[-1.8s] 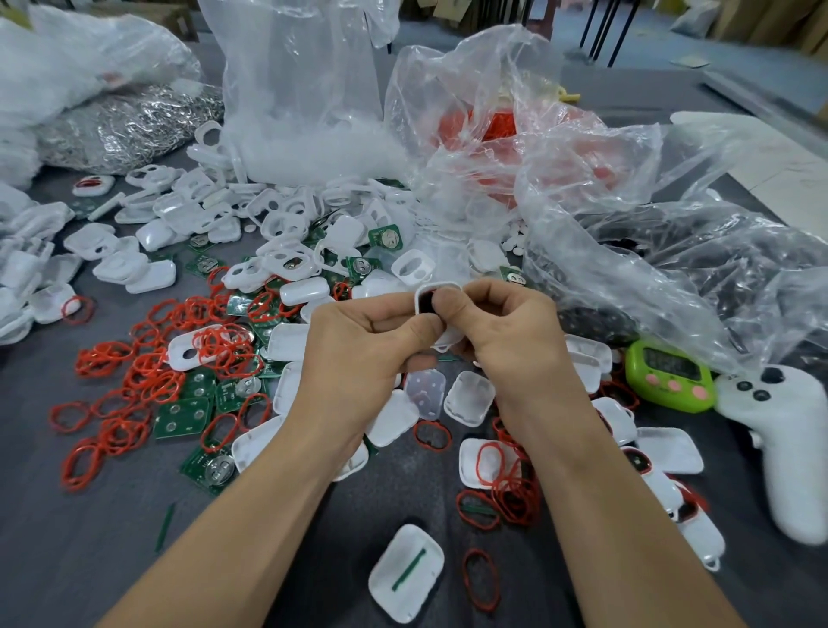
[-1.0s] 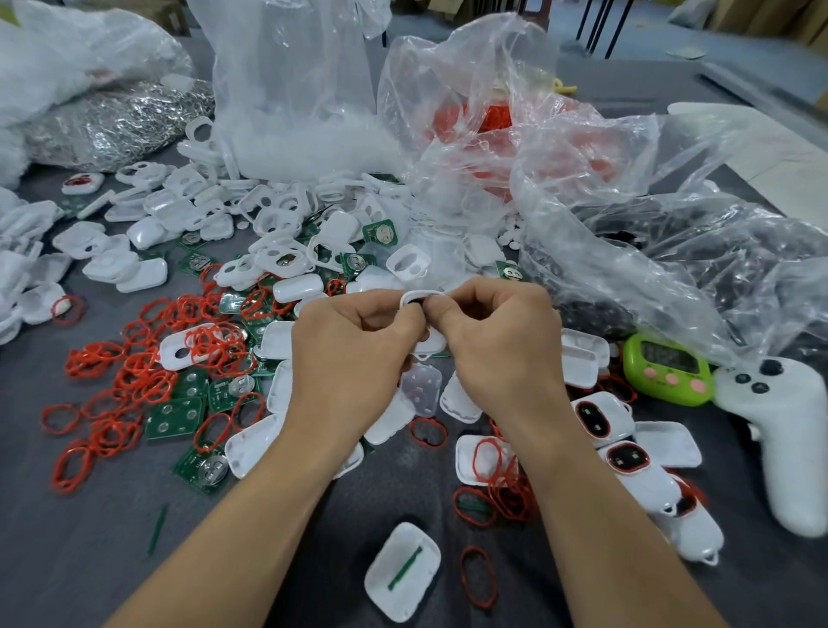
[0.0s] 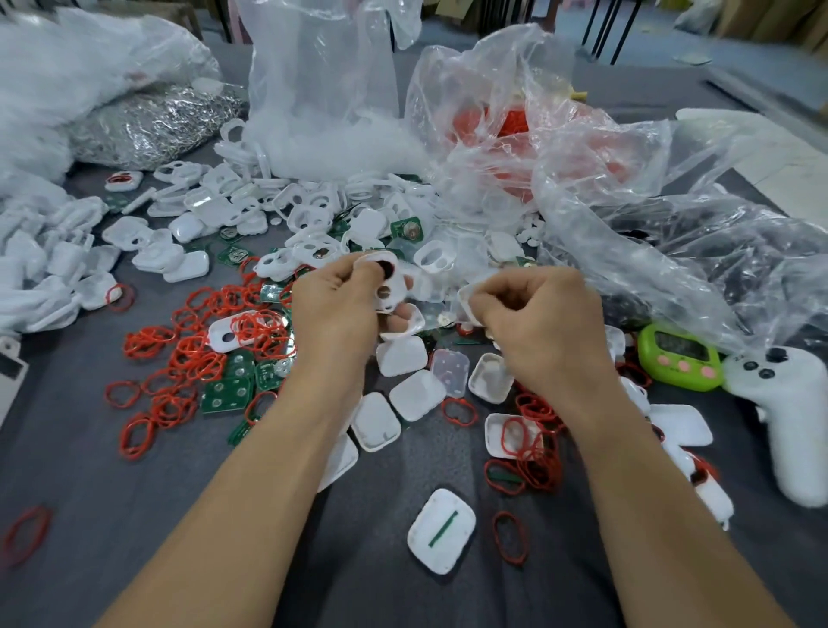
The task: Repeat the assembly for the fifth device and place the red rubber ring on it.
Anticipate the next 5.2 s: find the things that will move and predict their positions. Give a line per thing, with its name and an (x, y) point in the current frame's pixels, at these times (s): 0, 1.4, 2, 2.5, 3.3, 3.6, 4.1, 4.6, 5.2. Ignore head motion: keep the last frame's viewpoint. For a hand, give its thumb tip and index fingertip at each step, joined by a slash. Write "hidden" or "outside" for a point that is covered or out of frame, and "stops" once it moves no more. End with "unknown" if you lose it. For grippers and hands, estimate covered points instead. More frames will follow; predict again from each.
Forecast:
white plastic housing with black window: (383, 281) (424, 301) (430, 306) (435, 304) (442, 294) (448, 297) (440, 300) (440, 301) (452, 302)
small white round button: hidden hidden (472, 305) (477, 303) (455, 307) (454, 306) (453, 305) (451, 304) hidden
left hand: (372, 272)/(397, 273) (424, 285)/(447, 286) (431, 287)/(455, 288) (435, 277)/(457, 271) (435, 276)/(436, 281) (445, 285)/(461, 294) (437, 301)/(450, 292) (433, 301)/(454, 280) (444, 298)/(471, 285)
right hand: (473, 296)/(466, 306) (477, 292)/(471, 296) (463, 316)/(462, 297) (471, 307)/(465, 295) (458, 300)/(460, 311) (464, 294)/(468, 309) (471, 290)/(475, 296) (453, 302)/(456, 309) (462, 292)/(495, 302)

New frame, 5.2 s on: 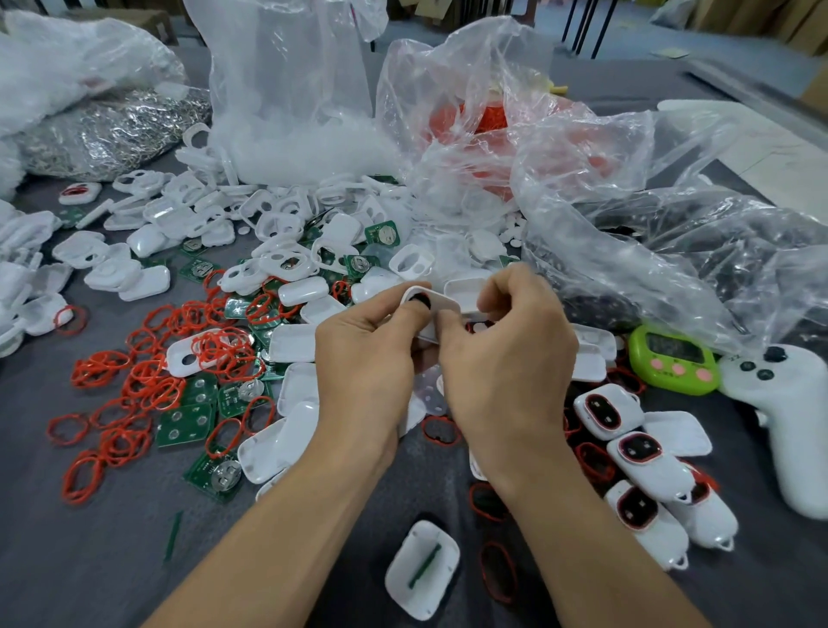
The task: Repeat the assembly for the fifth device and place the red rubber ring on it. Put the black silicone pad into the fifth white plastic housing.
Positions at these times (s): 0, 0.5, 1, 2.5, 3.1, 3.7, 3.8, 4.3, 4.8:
white plastic housing with black window: (430, 313) (433, 309) (434, 300) (434, 314) (415, 301) (402, 296) (417, 303) (417, 292) (414, 286)
translucent silicone pad: hidden hidden hidden hidden hidden (472, 237) (465, 229) (419, 279) (413, 280)
left hand: (423, 309)/(449, 294) (429, 336)/(445, 305) (443, 302)/(426, 275) (407, 296)/(446, 300) (396, 282)/(427, 273) (385, 280)/(414, 270) (401, 289)/(421, 269) (408, 283)/(438, 262) (407, 281)/(436, 257)
right hand: (441, 302)/(476, 312) (445, 304)/(448, 308) (441, 305)/(448, 320) (449, 295)/(448, 297) (475, 271)/(464, 288) (463, 230)/(464, 226) (454, 234)/(448, 224) (431, 296)/(426, 269) (418, 301)/(411, 278)

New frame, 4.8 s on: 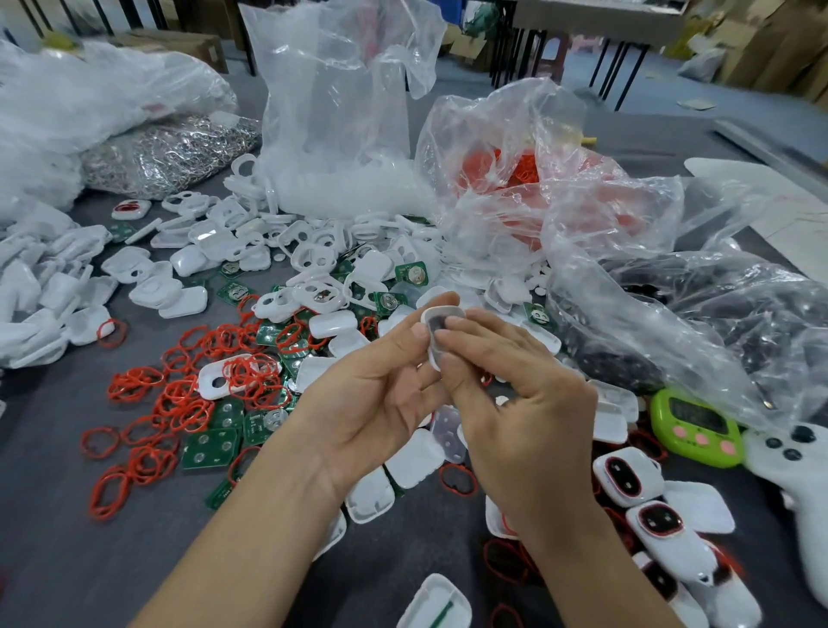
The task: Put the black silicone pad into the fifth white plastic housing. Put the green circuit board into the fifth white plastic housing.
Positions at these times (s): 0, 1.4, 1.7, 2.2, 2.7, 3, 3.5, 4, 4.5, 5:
white plastic housing with black window: (442, 335) (450, 364) (454, 368) (447, 372) (414, 358) (409, 353) (430, 370) (441, 376) (454, 382) (455, 383)
translucent silicone pad: (442, 330) (450, 356) (453, 358) (447, 362) (414, 352) (409, 348) (431, 365) (439, 371) hidden hidden
green circuit board: (411, 274) (411, 274) (411, 274) (411, 274) (407, 273) (430, 248) (503, 327) (467, 353) (460, 373) (455, 379)
left hand: (437, 331)/(465, 308) (452, 374)/(481, 338) (454, 374)/(482, 340) (447, 368)/(473, 345) (409, 348)/(430, 330) (409, 344)/(425, 325) (437, 357)/(451, 343) (426, 349)/(464, 345) (442, 374)/(476, 349) (450, 374)/(478, 351)
right hand: (446, 352)/(441, 328) (462, 353)/(457, 332) (466, 346)/(463, 343) (462, 345)/(458, 336) (426, 263)/(406, 251) (430, 255)/(422, 247) (501, 331)/(507, 310) (474, 346)/(482, 343) (465, 356)/(471, 360) (457, 358)/(462, 356)

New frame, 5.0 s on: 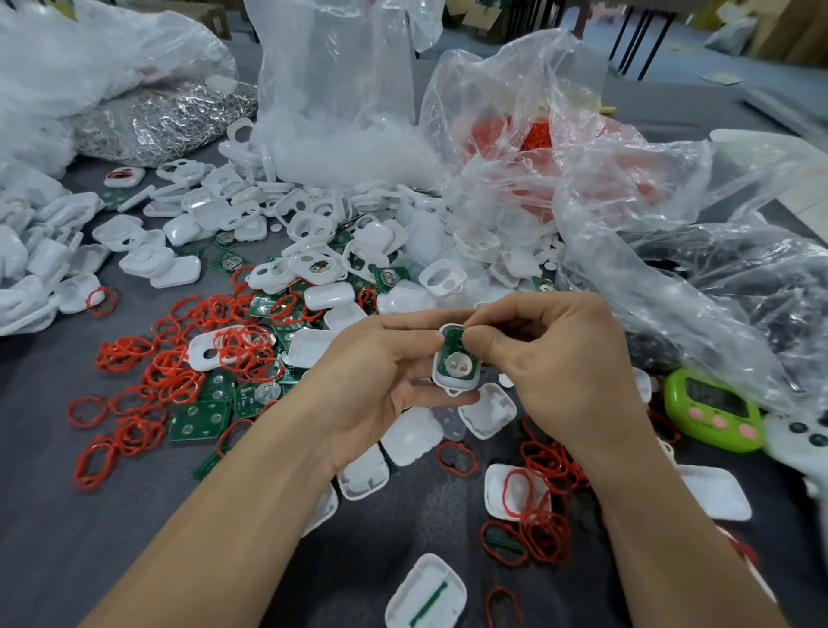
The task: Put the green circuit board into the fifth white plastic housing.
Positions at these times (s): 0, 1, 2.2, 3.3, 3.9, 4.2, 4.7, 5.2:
white plastic housing with black window: (457, 359) (447, 349) (448, 356) (435, 345) (414, 333) (418, 338) (425, 341) (428, 344)
green circuit board: (457, 355) (448, 345) (450, 350) (437, 340) (413, 327) (416, 332) (425, 337) (429, 340)
white plastic back cover: hidden hidden hidden hidden (494, 315) (496, 295) (482, 322) (474, 314)
left hand: (451, 348)/(482, 326) (446, 348)/(473, 320) (445, 347)/(476, 322) (435, 338)/(459, 309) (408, 326)/(433, 303) (412, 330)/(434, 303) (422, 335)/(442, 305) (424, 339)/(451, 309)
right hand: (459, 332)/(464, 330) (480, 312)/(469, 318) (457, 331)/(447, 318) (458, 331)/(456, 320) (491, 325)/(479, 300) (505, 291)/(482, 287) (485, 349)/(480, 320) (491, 324)/(473, 297)

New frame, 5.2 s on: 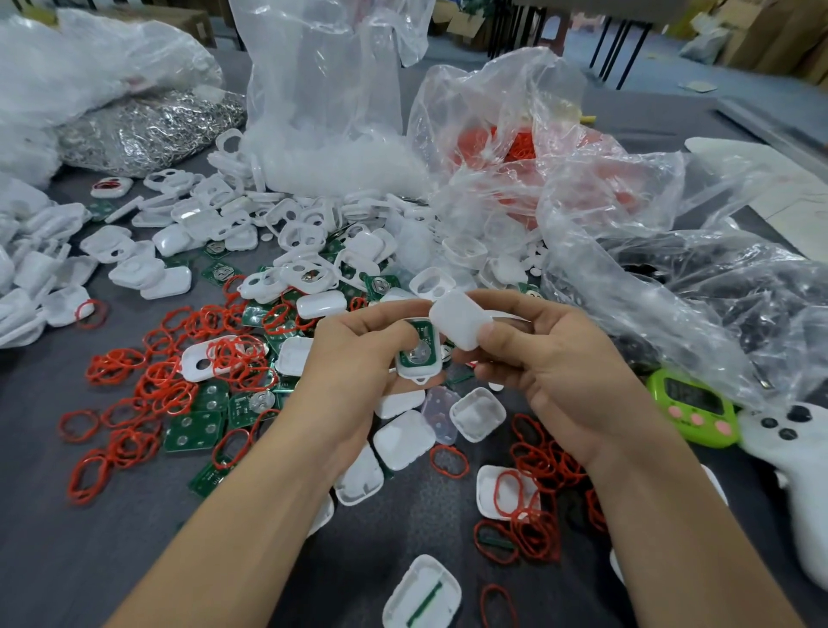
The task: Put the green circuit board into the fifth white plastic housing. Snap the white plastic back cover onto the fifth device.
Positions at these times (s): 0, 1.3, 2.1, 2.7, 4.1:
white plastic housing with black window: (418, 350) (419, 353) (431, 364) (434, 372) (438, 357)
green circuit board: (418, 346) (419, 349) (431, 360) (421, 355) hidden
white plastic back cover: (461, 320) (499, 320) (470, 326) (441, 367) (437, 353)
left hand: (414, 345)/(439, 315) (412, 336)/(444, 325) (419, 325)/(455, 337) (412, 306)/(460, 345) (425, 351)/(459, 320)
right hand: (477, 329)/(460, 303) (500, 315)/(498, 296) (481, 335)/(480, 317) (455, 350)/(444, 338) (453, 329)/(446, 329)

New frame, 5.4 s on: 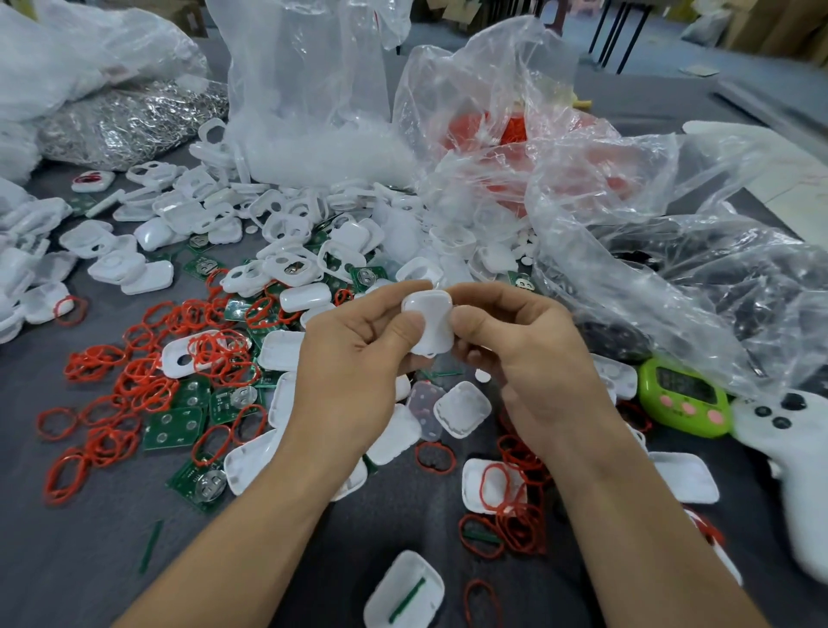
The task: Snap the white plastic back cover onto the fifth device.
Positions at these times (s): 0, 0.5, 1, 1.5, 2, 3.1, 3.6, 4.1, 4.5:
white plastic housing with black window: (427, 325) (428, 330) (426, 334) (428, 342) (426, 337) (427, 321) (423, 334) stops
green circuit board: hidden hidden hidden hidden hidden (427, 316) (422, 329) (420, 331) (412, 334)
white plastic back cover: (427, 321) (424, 329) (426, 330) (428, 338) (430, 334) (513, 278) (494, 287) (487, 291) (432, 337)
left hand: (415, 318)/(434, 292) (437, 338)/(439, 275) (409, 319)/(429, 297) (416, 332)/(427, 307) (410, 317)/(428, 312) (414, 300)/(461, 277) (422, 332)/(464, 305) (418, 324)/(460, 311) (396, 297)/(449, 314)
right hand: (441, 316)/(440, 302) (440, 324)/(427, 303) (443, 321)/(425, 309) (442, 322)/(424, 310) (427, 364)/(415, 294) (491, 296)/(512, 258) (476, 308)/(498, 252) (461, 317)/(485, 258) (428, 367)/(417, 294)

